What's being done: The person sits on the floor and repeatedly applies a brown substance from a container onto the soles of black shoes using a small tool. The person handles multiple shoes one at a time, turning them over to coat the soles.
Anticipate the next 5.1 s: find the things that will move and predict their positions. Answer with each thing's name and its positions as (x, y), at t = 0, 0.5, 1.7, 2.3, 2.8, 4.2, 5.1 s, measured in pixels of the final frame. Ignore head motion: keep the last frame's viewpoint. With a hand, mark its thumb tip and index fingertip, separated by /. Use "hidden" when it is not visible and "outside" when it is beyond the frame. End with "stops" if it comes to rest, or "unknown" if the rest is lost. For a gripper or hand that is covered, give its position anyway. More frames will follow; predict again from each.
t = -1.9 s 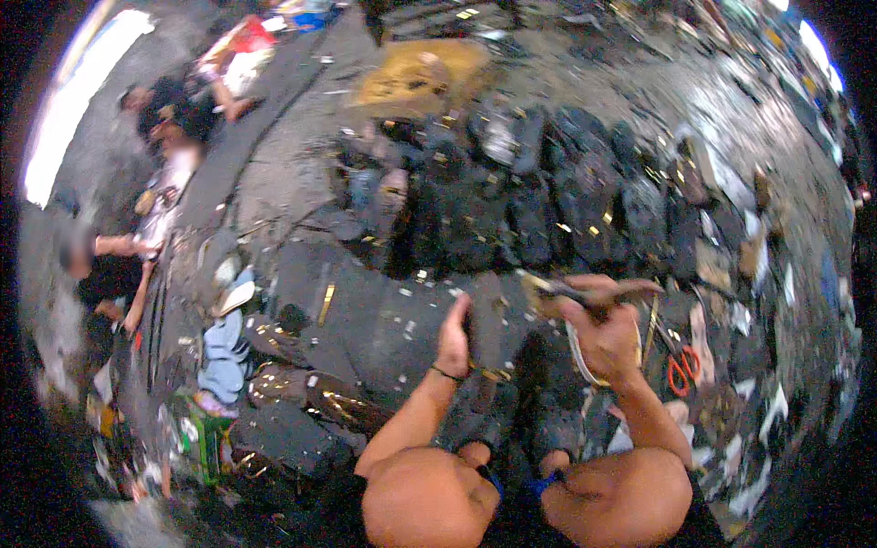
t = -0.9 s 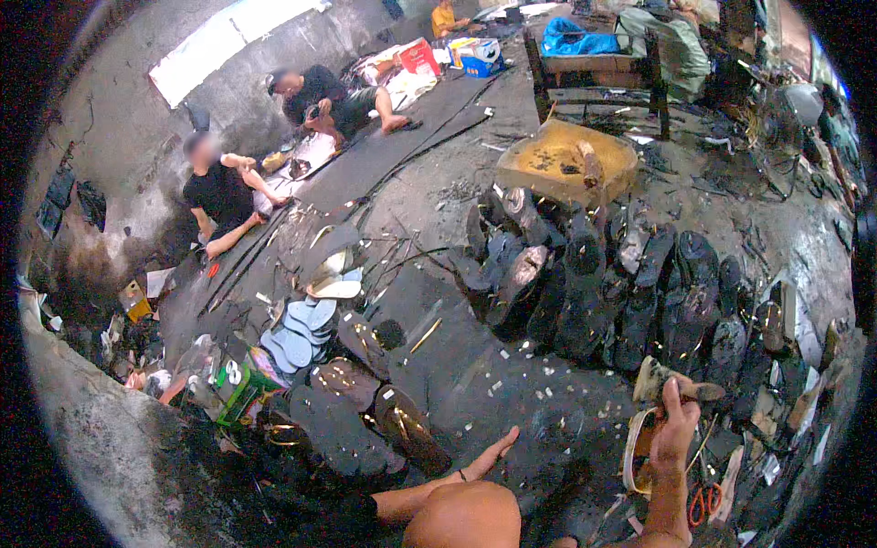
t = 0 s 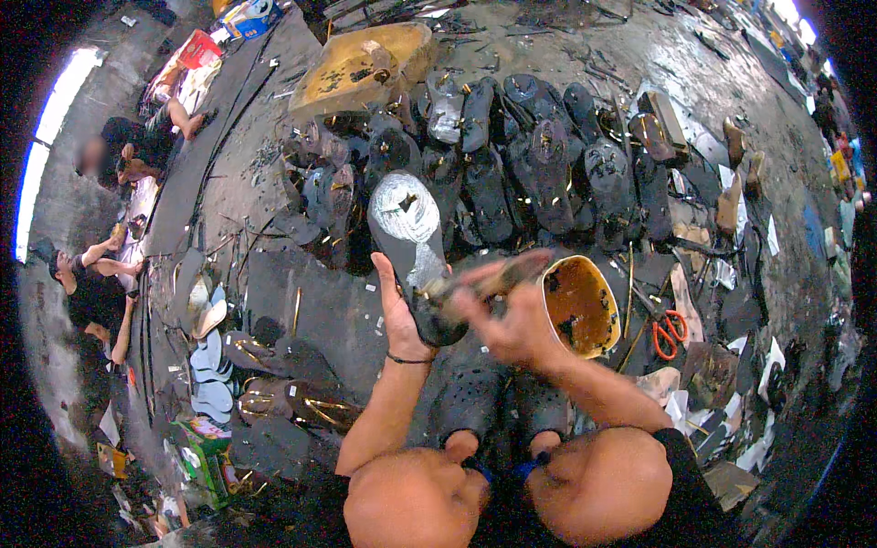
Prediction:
wooden-handled glue brush: (486, 278) (491, 296) (636, 315) (553, 274) (499, 267) (446, 312) (506, 293)
black sandal with gold straps: (414, 258) (454, 267) (523, 170) stops
black sandal with gold straps: (322, 407) (322, 407) (309, 404) (456, 361) (449, 313) (417, 268) (416, 271)
left hand: (375, 253)/(428, 250) (427, 263)/(466, 261) (346, 411)/(337, 405) (448, 319)/(459, 305) (405, 278)/(434, 269) (389, 268)/(452, 270) (393, 277)/(420, 268)
right hand: (469, 286)/(473, 272) (480, 307)/(483, 294) (616, 334)/(634, 324) (541, 292)/(542, 274) (466, 300)/(470, 281) (442, 305)/(441, 290) (484, 309)/(484, 299)

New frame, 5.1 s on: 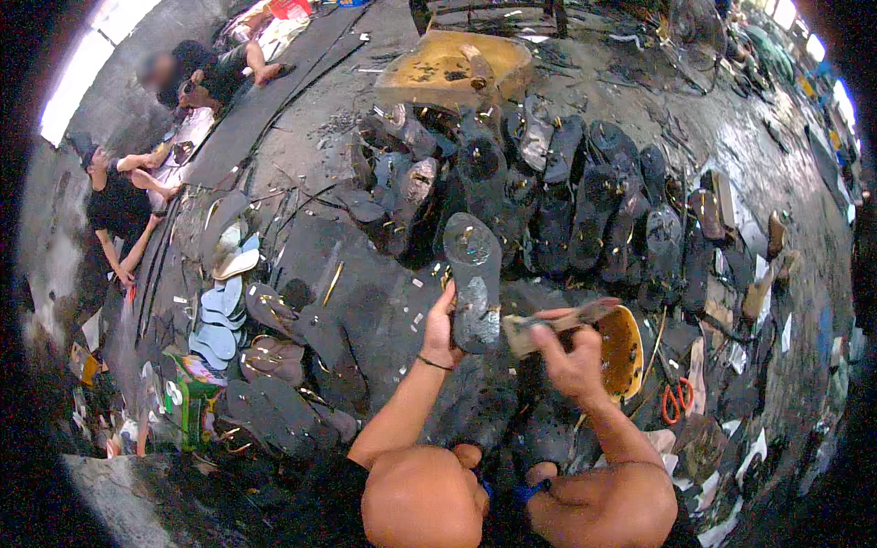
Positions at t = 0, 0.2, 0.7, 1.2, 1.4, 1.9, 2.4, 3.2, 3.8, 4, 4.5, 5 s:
wooden-handled glue brush: (559, 323) (587, 332) (643, 348) (645, 368) (645, 390) (632, 314) (565, 296) (579, 302) (567, 272) (563, 287) (500, 345) (602, 343)
black sandal with gold straps: (473, 281) (452, 254) (436, 119) stops
black sandal with gold straps: (333, 353) (333, 353) (333, 353) (400, 368) (449, 393) (508, 358) (529, 344) (477, 355) (494, 272) (480, 262) (492, 277) (367, 142)
left hand: (451, 280)/(478, 279) (432, 253)/(455, 246) (366, 299)/(338, 283) (396, 391)/(383, 370) (467, 411)/(461, 381) (498, 317)/(516, 319) (487, 299)/(513, 298) (445, 332)/(495, 340) (442, 262)/(497, 270) (432, 253)/(485, 254) (460, 279)/(483, 280) (345, 173)/(360, 167)
right hand: (536, 333)/(538, 324) (570, 337)/(573, 330) (626, 348)/(634, 343) (634, 375)/(643, 368) (639, 394)/(651, 387) (604, 328)/(611, 314) (543, 302)/(553, 292) (561, 305)/(559, 296) (517, 300)/(523, 288) (541, 296)/(547, 287) (496, 345)/(499, 331) (591, 340)/(589, 337)

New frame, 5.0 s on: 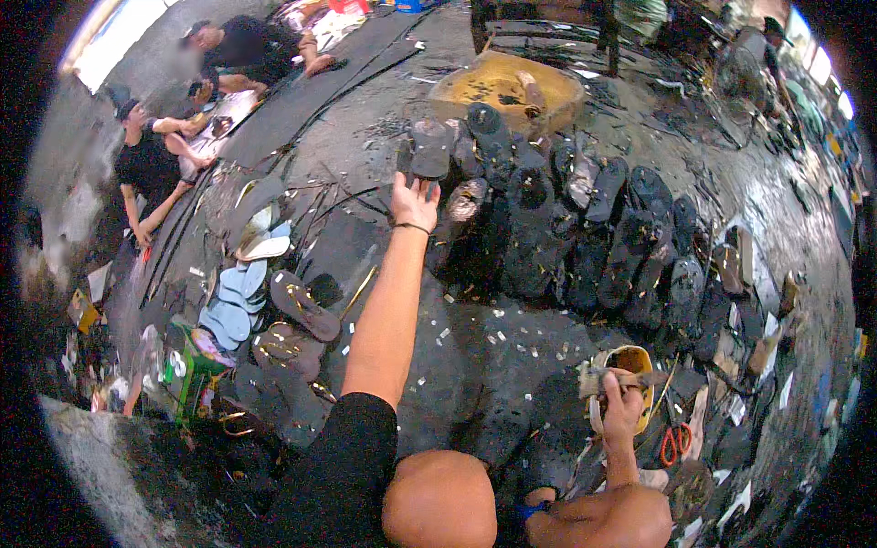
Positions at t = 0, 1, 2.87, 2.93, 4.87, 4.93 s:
wooden-handled glue brush: (619, 381) (639, 440) (571, 347) (577, 354) hidden hidden
black sandal with gold straps: (304, 306) (481, 376) (523, 311) (531, 304) (699, 224) (696, 230)
left hand: (403, 177)/(417, 174) (469, 387)/(469, 375) (497, 327)/(526, 333) (513, 295)/(540, 303) (515, 338)/(518, 326) (493, 350)/(494, 339)
right hand: (611, 377)/(608, 374) (631, 442)/(642, 442) (584, 341)/(580, 331) (555, 358)/(562, 346) (683, 285)/(678, 285) (697, 269)/(693, 268)

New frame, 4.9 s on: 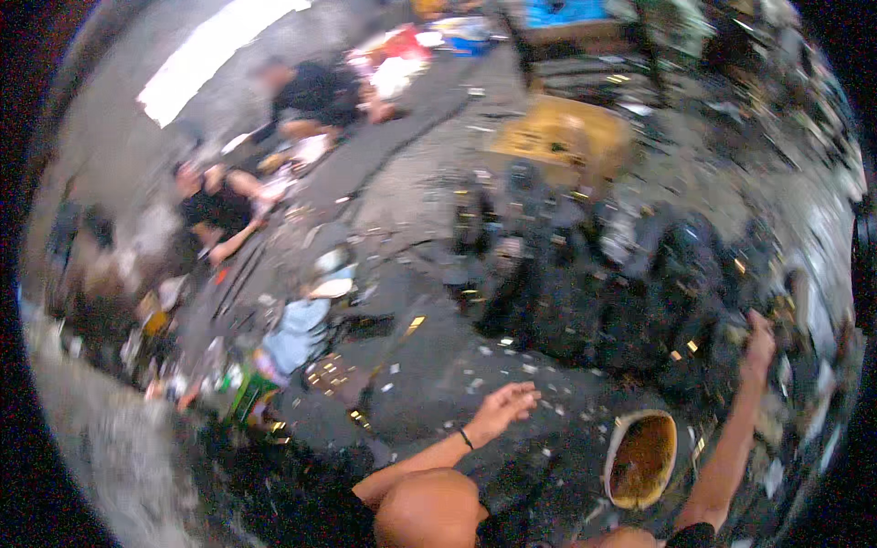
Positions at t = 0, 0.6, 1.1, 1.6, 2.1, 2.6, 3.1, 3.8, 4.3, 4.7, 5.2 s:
wooden-handled glue brush: hidden hidden hidden hidden (668, 484) (671, 412) (628, 382) (612, 407) (605, 394) (613, 395) (655, 403)
black sandal with gold straps: (362, 326) (362, 326) (362, 319) (463, 441) (517, 410) (558, 412) (581, 439) (539, 480) (563, 379) (586, 384) (572, 370)
left hand: (527, 399)/(533, 387) (410, 365)/(405, 361) (397, 309)/(399, 315) (484, 473)/(491, 446) (570, 419)/(561, 386) (554, 358)/(572, 367) (542, 374)/(574, 383) (517, 406)/(564, 429) (519, 334)/(562, 346) (536, 339)/(573, 352) (531, 334)/(560, 329)
right hand: (756, 312)/(753, 310) (751, 378)/(756, 367) (687, 464)/(701, 463) (660, 464)/(679, 460) (660, 482)/(675, 472) (648, 411)/(661, 398) (606, 389)/(614, 379) (618, 403)/(606, 394) (591, 400)/(602, 392) (586, 406)/(592, 396) (623, 400)/(629, 391)

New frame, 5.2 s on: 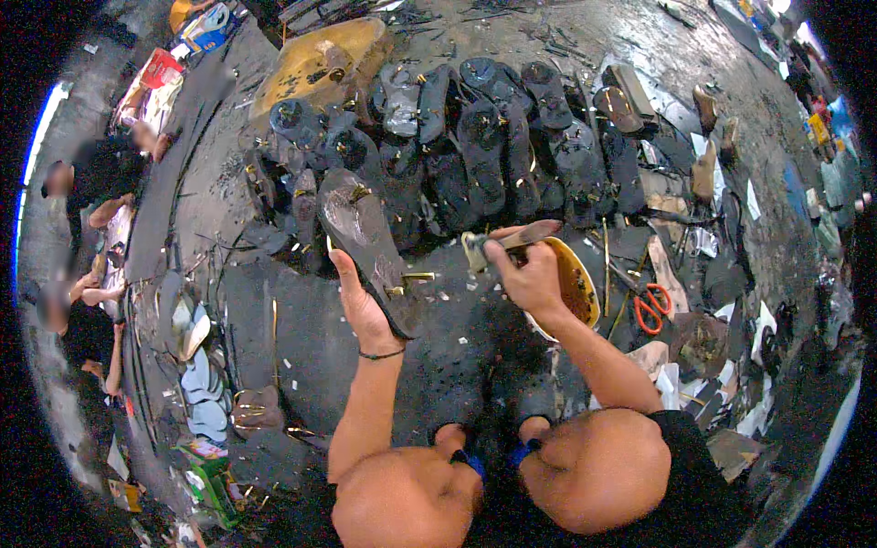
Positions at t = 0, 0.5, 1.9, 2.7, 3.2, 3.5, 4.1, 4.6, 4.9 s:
wooden-handled glue brush: (510, 240) (607, 331) (587, 331) (587, 331) (587, 331) (587, 331) (587, 331) (587, 331) (590, 323)
orange-handled scissors: (644, 300) (644, 300) (650, 293) (687, 293) (730, 300) (681, 316) (656, 374) stops
black sandal with gold straps: (367, 251) (392, 289) (363, 277) (668, 60) (762, 197) (715, 165) (560, 184) (612, 156) hidden
thin pink strip: hidden hidden (636, 287) hidden hidden (652, 234) stops
left hand: (340, 255)/(371, 235) (356, 280)/(373, 270) (335, 261)/(367, 246) outside/(658, 21) (792, 161)/(775, 160) (722, 98)/(727, 129) (550, 180)/(561, 187) (521, 177)/(521, 182) (337, 253)/(325, 232)
right hand: (474, 256)/(477, 246) (604, 328)/(600, 321) (659, 298)/(663, 279) (701, 258)/(667, 263) (737, 282)/(702, 282) (677, 309)/(671, 316) (579, 372)/(583, 369) (594, 347)/(574, 352) (596, 314)/(583, 319)

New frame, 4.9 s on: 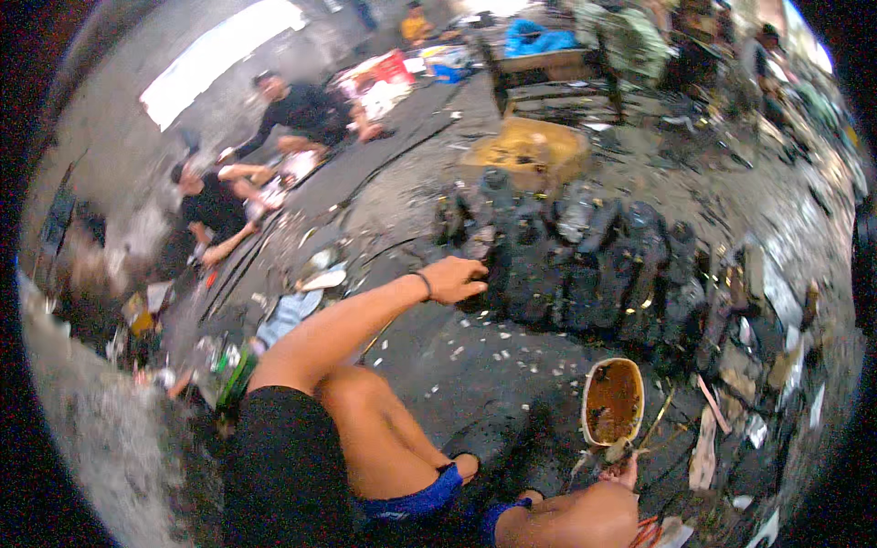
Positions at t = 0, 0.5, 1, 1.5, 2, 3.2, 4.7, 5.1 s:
wooden-handled glue brush: (623, 453) (641, 434) (659, 412) (675, 390) (637, 437) (573, 314) (553, 321) (539, 324)
black sandal with gold straps: hidden hidden (270, 424) (305, 379) (493, 403) (523, 361) (496, 298) (505, 306)
left hand: (483, 292)/(482, 275) (291, 375)/(276, 374) (284, 444)/(259, 435) (323, 399)/(303, 365) (504, 430)/(503, 401) (507, 335)/(522, 337) (465, 283)/(501, 289) (472, 292)/(514, 304)
right hand: (633, 454)/(621, 454) (681, 455)/(679, 457) (680, 399)/(687, 398) (652, 389)/(664, 386) (639, 439)/(642, 438) (560, 331)/(564, 328) (536, 331)/(545, 327) (527, 334)/(534, 331)

